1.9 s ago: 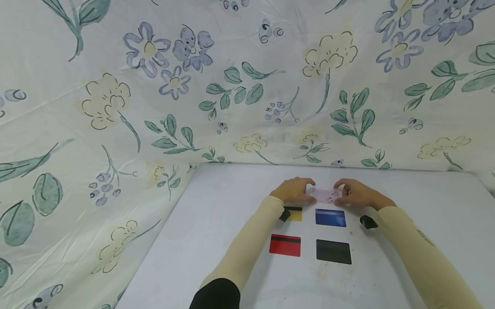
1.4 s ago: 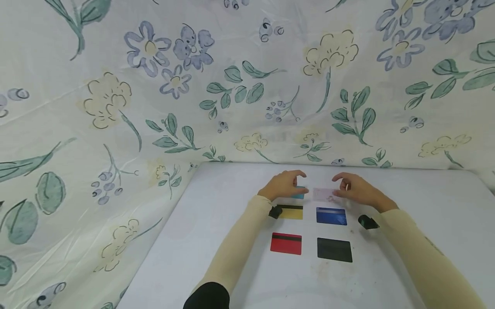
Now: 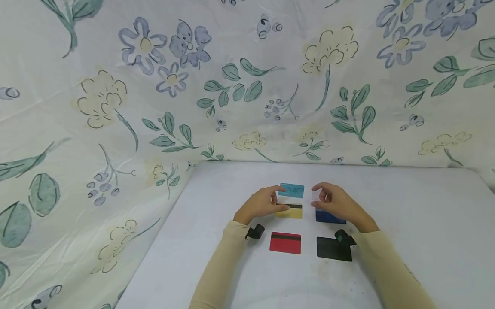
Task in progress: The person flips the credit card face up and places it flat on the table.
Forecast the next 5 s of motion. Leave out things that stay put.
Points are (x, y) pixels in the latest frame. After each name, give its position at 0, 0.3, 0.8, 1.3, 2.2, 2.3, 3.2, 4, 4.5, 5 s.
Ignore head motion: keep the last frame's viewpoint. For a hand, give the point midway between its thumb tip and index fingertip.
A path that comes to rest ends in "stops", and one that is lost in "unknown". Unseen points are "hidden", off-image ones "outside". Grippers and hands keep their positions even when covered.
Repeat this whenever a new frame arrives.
left hand: (274, 199) (271, 201) (269, 203) (268, 207) (266, 208) (266, 208) (265, 208) (267, 209) (271, 207) (276, 206)
right hand: (298, 197) (293, 199) (287, 205) stops

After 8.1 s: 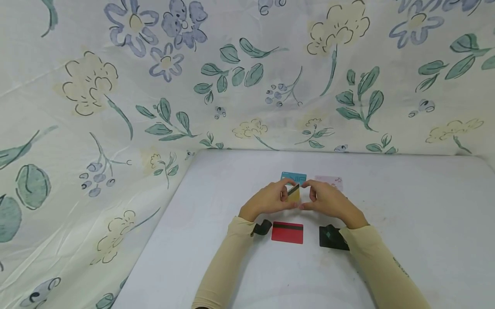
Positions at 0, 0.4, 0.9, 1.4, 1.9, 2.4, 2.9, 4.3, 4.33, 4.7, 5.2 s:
left hand: (283, 194) (283, 193) (284, 193) (285, 193) (286, 194) (284, 193) (280, 189) (273, 191) stops

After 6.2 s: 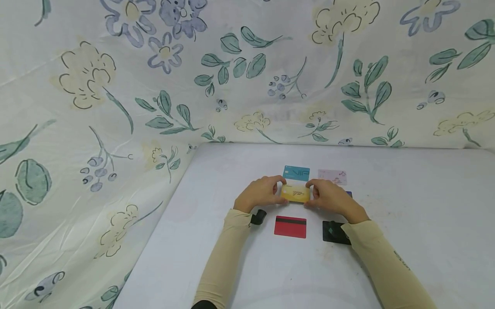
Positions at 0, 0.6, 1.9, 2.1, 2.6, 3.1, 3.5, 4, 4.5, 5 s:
left hand: (274, 193) (274, 194) (273, 195) (273, 195) (273, 195) (273, 196) (277, 190) (292, 188) (309, 190) (314, 196)
right hand: (292, 196) (291, 196) (290, 197) (291, 196) (290, 196) (291, 196) (293, 190) (313, 183) (326, 185) (330, 192)

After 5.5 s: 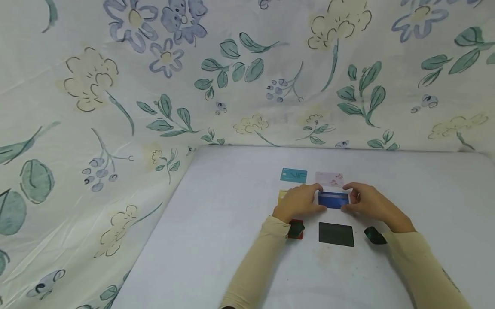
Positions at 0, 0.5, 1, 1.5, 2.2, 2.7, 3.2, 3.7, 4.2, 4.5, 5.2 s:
dark blue credit card: (333, 200) (335, 198) (336, 198) (338, 198) (339, 199) (338, 199) (338, 198) (338, 196) (338, 195) (340, 194) (341, 192)
left hand: (310, 199) (309, 198) (309, 198) (310, 199) (309, 200) (309, 199) (309, 198) (311, 197) (315, 197) (318, 197) (321, 197)

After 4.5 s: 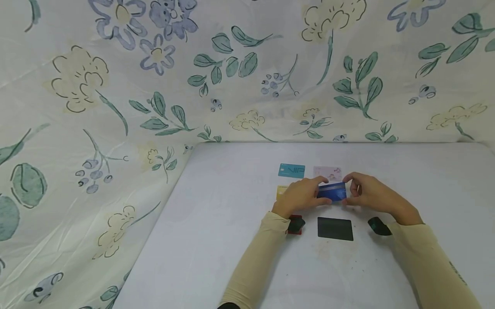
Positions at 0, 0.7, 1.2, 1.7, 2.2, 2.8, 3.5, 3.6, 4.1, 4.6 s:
right hand: (328, 192) (326, 191) (325, 191) (324, 191) (322, 190) (323, 191) (319, 194) (319, 195) (318, 199) (318, 199)

